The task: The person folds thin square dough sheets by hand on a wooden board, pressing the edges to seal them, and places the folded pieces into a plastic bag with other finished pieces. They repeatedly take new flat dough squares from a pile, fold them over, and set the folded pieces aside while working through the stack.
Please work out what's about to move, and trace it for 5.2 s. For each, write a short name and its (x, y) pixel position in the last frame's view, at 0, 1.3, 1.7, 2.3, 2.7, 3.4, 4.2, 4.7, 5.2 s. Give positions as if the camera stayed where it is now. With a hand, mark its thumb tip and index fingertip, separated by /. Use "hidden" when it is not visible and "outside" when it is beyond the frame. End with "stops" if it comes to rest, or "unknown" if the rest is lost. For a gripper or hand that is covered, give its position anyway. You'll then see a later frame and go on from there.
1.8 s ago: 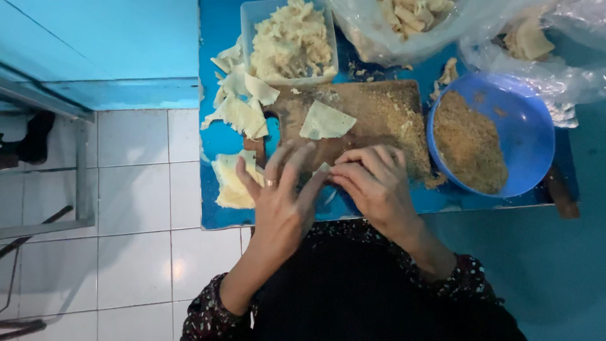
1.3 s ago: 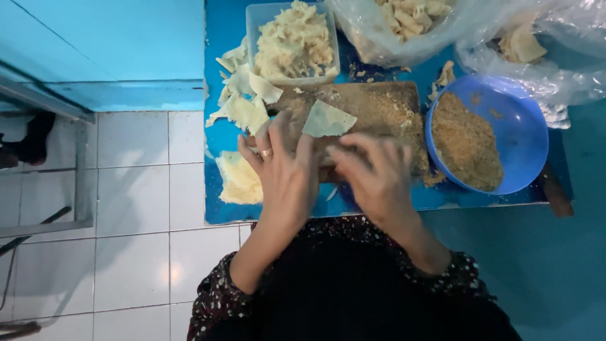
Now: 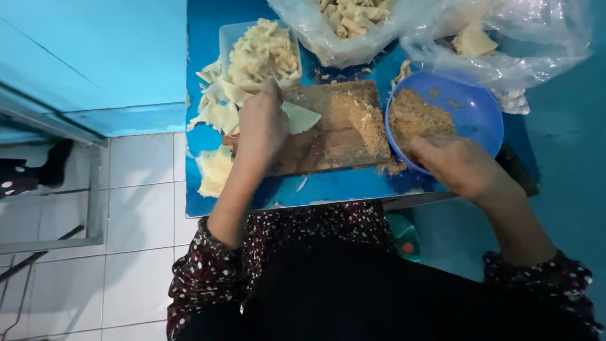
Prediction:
thin pale dough sheet: (299, 118) (290, 148) (300, 152) (297, 152) (295, 151) (296, 145) (292, 139) (295, 128) hidden
left hand: (277, 108)/(278, 96) (267, 154)/(266, 146) (276, 152)/(277, 132) (282, 157)/(277, 133) (279, 170)/(278, 155) (280, 150)/(280, 138) (279, 133)/(274, 124) (184, 179)/(171, 171) (223, 175)/(212, 166)
right hand: (420, 159)/(418, 150) (297, 157)/(287, 150) (315, 153)/(319, 143) (309, 154)/(307, 146) (305, 160)/(298, 150) (301, 151)/(302, 143) (297, 140)/(298, 133) (289, 127)/(290, 107) (347, 11)/outside

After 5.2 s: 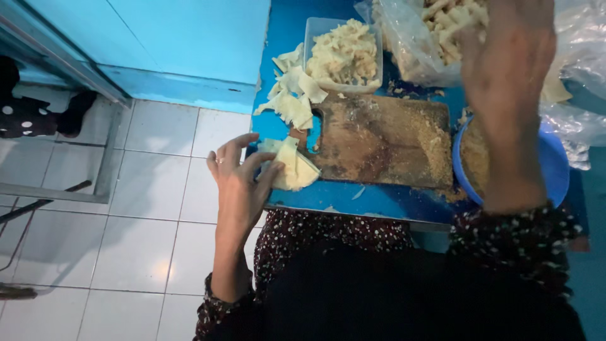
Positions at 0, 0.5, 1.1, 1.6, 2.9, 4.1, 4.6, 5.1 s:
thin pale dough sheet: hidden hidden (431, 141) (386, 141) (368, 158) (319, 163) (328, 163) (377, 169)
left hand: (280, 167)/(271, 156) (266, 153)/(262, 134) (268, 157)/(261, 141) (329, 158)/(323, 128) (354, 175)/(349, 133) (316, 160)/(316, 136) (321, 151)/(360, 159) (351, 169)/(365, 120)
right hand: (464, 35)/(482, 1) (283, 153)/(285, 145) (432, 141)/(437, 122) (393, 136)/(391, 106) (376, 150)/(374, 141) (402, 147)/(397, 128) (368, 168)/(372, 135) (391, 178)/(400, 144)

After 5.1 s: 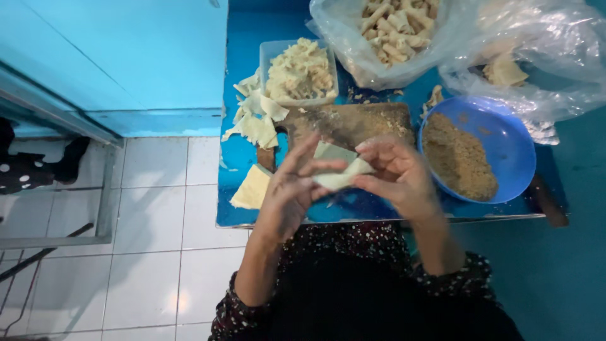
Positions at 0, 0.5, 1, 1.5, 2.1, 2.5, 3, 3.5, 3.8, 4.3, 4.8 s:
thin pale dough sheet: (341, 176) (344, 189) (329, 171) (333, 167) (331, 155) stops
left hand: (312, 181)/(320, 132) (323, 178)/(320, 155) (326, 183)/(321, 157) (326, 186)/(323, 167) (325, 174)/(319, 158) (331, 170)/(320, 161) (334, 175)/(325, 162) (336, 173)/(325, 163) (334, 176)/(323, 163) (326, 172)/(320, 156) (303, 179)/(296, 174)
right hand: (358, 183)/(361, 149) (356, 184)/(353, 174) (343, 171)/(344, 162) (327, 152)/(330, 138) (335, 110)/(330, 98) (333, 99)/(318, 80) (322, 101)/(320, 93) (351, 138)/(332, 125) (362, 145)/(317, 133) (406, 138)/(380, 111) (439, 183)/(430, 142)

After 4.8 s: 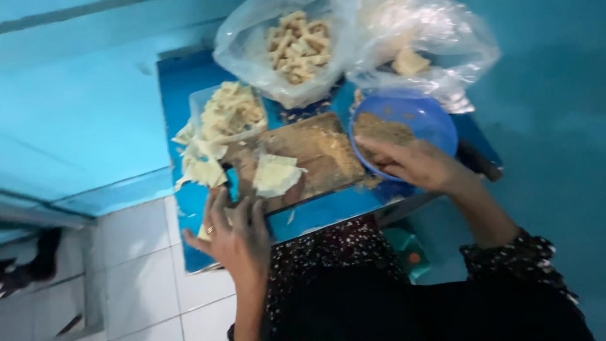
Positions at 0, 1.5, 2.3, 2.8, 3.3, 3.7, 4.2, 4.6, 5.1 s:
thin pale dough sheet: (276, 177) (275, 172) (273, 169) (269, 168) (269, 164) (269, 160) (268, 158) (271, 158) hidden
left hand: (258, 204)/(250, 201) (271, 186)/(267, 176) (269, 182)/(266, 180) (265, 186)/(265, 184) (265, 173)/(258, 165) (266, 172)/(262, 169) (258, 172)/(255, 159) (260, 183)/(241, 178) (264, 175)/(257, 162)
right hand: (385, 172)/(363, 139) (294, 174)/(293, 165) (286, 189)/(284, 177) (282, 175)/(279, 170) (279, 170)/(280, 165) (283, 173)/(280, 168) (281, 164)/(280, 156) (263, 135)/(273, 128) (287, 82)/(287, 70)

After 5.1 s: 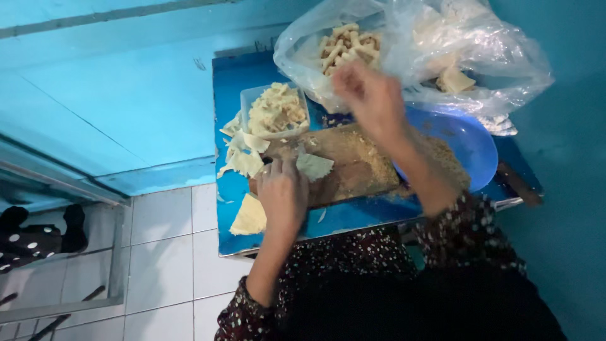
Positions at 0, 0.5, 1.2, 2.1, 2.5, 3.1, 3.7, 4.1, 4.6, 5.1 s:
thin pale dough sheet: (314, 167) (314, 167) (314, 167) (312, 182) (312, 180) (307, 178) (309, 178) (312, 180) (312, 176) (308, 176)
left hand: (300, 174)/(294, 160) (319, 140)/(317, 132) (301, 188)/(296, 181) (304, 191)/(299, 189) (315, 193)/(312, 184) (310, 211)/(309, 194) (312, 191)/(308, 183) (316, 195)/(310, 190) (319, 197)/(312, 192) (285, 200)/(286, 174)
right hand: (336, 87)/(337, 76) (417, 152)/(400, 132) (424, 181)/(413, 165) (347, 187)/(333, 175) (344, 190)/(337, 180) (330, 209)/(328, 191) (328, 189)/(329, 180) (329, 195)/(330, 188) (326, 195)/(330, 189) (321, 173)/(320, 158)

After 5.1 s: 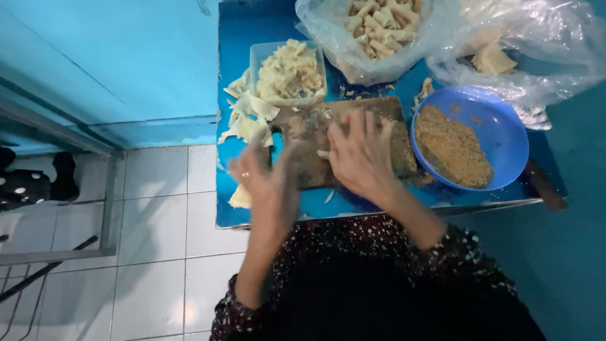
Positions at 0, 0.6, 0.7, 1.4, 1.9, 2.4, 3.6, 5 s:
thin pale dough sheet: (324, 154) (337, 98) hidden hidden hidden hidden hidden hidden
stack of wedge-shaped dough sheets: (241, 196) (265, 188) (267, 188) (313, 172) (342, 149) (323, 182) (321, 171) (284, 181)
left hand: (291, 175)/(295, 148) (257, 192)/(245, 179) (259, 190)/(247, 183) (278, 180)/(270, 166) (303, 166)/(303, 152) (279, 188)/(259, 159) (316, 184)/(315, 175) (276, 185)/(276, 174)
right hand: (332, 150)/(333, 133) (346, 106)/(349, 89) (394, 32)/outside (328, 165)/(325, 129) (360, 146)/(366, 106) (342, 174)/(330, 140) (338, 187)/(334, 180) (325, 184)/(323, 143)

